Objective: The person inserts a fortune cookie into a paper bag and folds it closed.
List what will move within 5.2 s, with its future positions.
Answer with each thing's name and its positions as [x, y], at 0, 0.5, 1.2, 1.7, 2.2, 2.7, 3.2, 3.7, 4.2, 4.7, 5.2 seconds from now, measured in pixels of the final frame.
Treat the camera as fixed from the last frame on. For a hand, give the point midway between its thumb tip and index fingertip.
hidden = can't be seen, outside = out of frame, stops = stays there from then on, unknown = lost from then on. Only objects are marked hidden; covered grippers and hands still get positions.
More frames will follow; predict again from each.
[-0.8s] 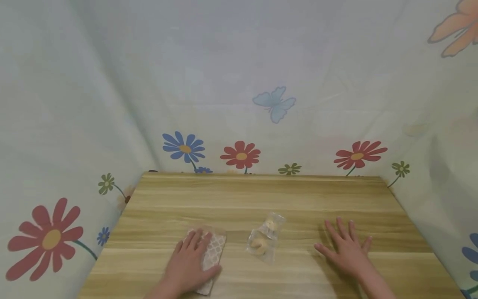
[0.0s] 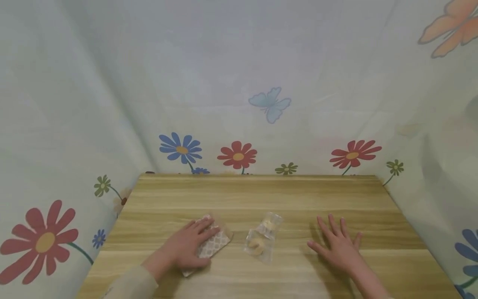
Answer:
patterned paper bag: [206, 246] [203, 242] [201, 242] [202, 240] [204, 235] [206, 233] [210, 233] [214, 232] stops
left hand: [212, 241] [208, 227] [206, 230] [206, 232] [210, 231] [212, 229] [213, 229] [219, 227] stops

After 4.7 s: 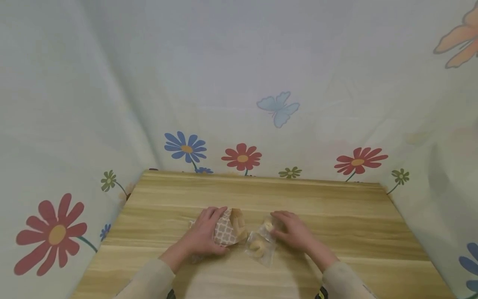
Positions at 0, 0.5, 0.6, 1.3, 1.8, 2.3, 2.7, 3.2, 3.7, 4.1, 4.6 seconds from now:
wrapped fortune cookie: [268, 226] [268, 223] [268, 223] [268, 220] [263, 221] [262, 222] [261, 222] [258, 220] [256, 221] [261, 216] [260, 211]
right hand: [266, 220] [265, 220] [265, 220] [267, 212] [260, 216] [264, 210] [261, 214] [256, 218] [254, 218] [259, 214] [259, 207]

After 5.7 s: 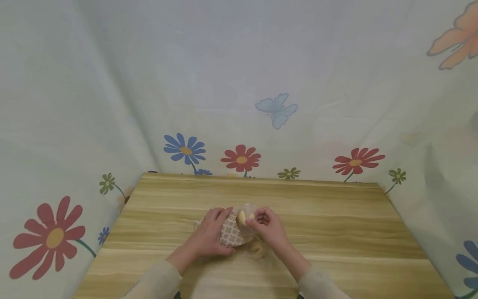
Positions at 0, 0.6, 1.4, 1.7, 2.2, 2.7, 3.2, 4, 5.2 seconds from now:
right hand: [245, 216] [246, 223] [246, 223] [248, 223] [245, 220] [241, 221] [241, 214] [249, 215] [256, 220]

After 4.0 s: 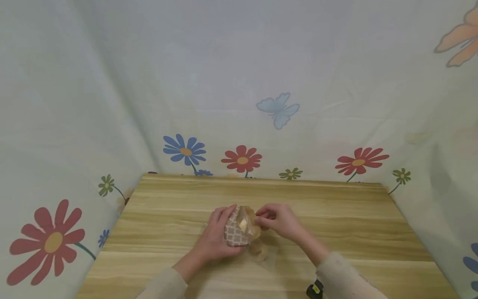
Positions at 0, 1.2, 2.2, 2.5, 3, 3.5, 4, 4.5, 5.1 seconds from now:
wrapped fortune cookie: [260, 252] [260, 252] [258, 253] [257, 254] [256, 259] [262, 260] [264, 260] [267, 260] [272, 237]
left hand: [236, 224] [233, 223] [230, 222] [228, 222] [227, 222] [226, 222] [226, 222] [228, 222] [230, 223]
right hand: [250, 217] [257, 221] [254, 242] [253, 247] [253, 255] [259, 256] [264, 255] [267, 254] [269, 227]

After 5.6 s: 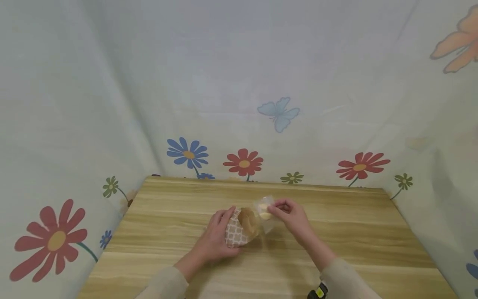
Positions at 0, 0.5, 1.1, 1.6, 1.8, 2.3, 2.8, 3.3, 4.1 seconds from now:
wrapped fortune cookie: [265, 212] [257, 207] [256, 217] [254, 220] [251, 219] [246, 217] [243, 215] [245, 217] hidden
left hand: [234, 225] [237, 225] [236, 223] [238, 224] [237, 224] [239, 221] [239, 221] [239, 219] [232, 207]
right hand: [265, 206] [258, 203] [257, 211] [255, 215] [251, 215] [245, 215] [242, 215] [253, 210] [253, 210]

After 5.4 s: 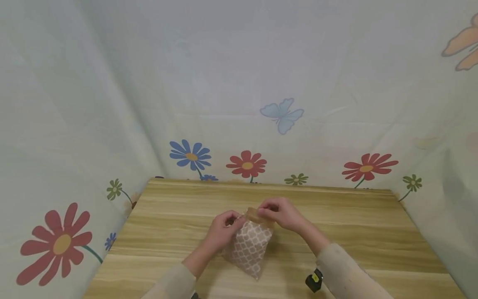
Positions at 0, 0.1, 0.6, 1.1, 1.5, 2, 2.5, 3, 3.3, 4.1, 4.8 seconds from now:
right hand: [253, 210] [256, 208] [258, 221] [256, 213] [253, 210] [254, 214] [256, 214] [259, 211] [259, 210] [261, 216] [252, 209]

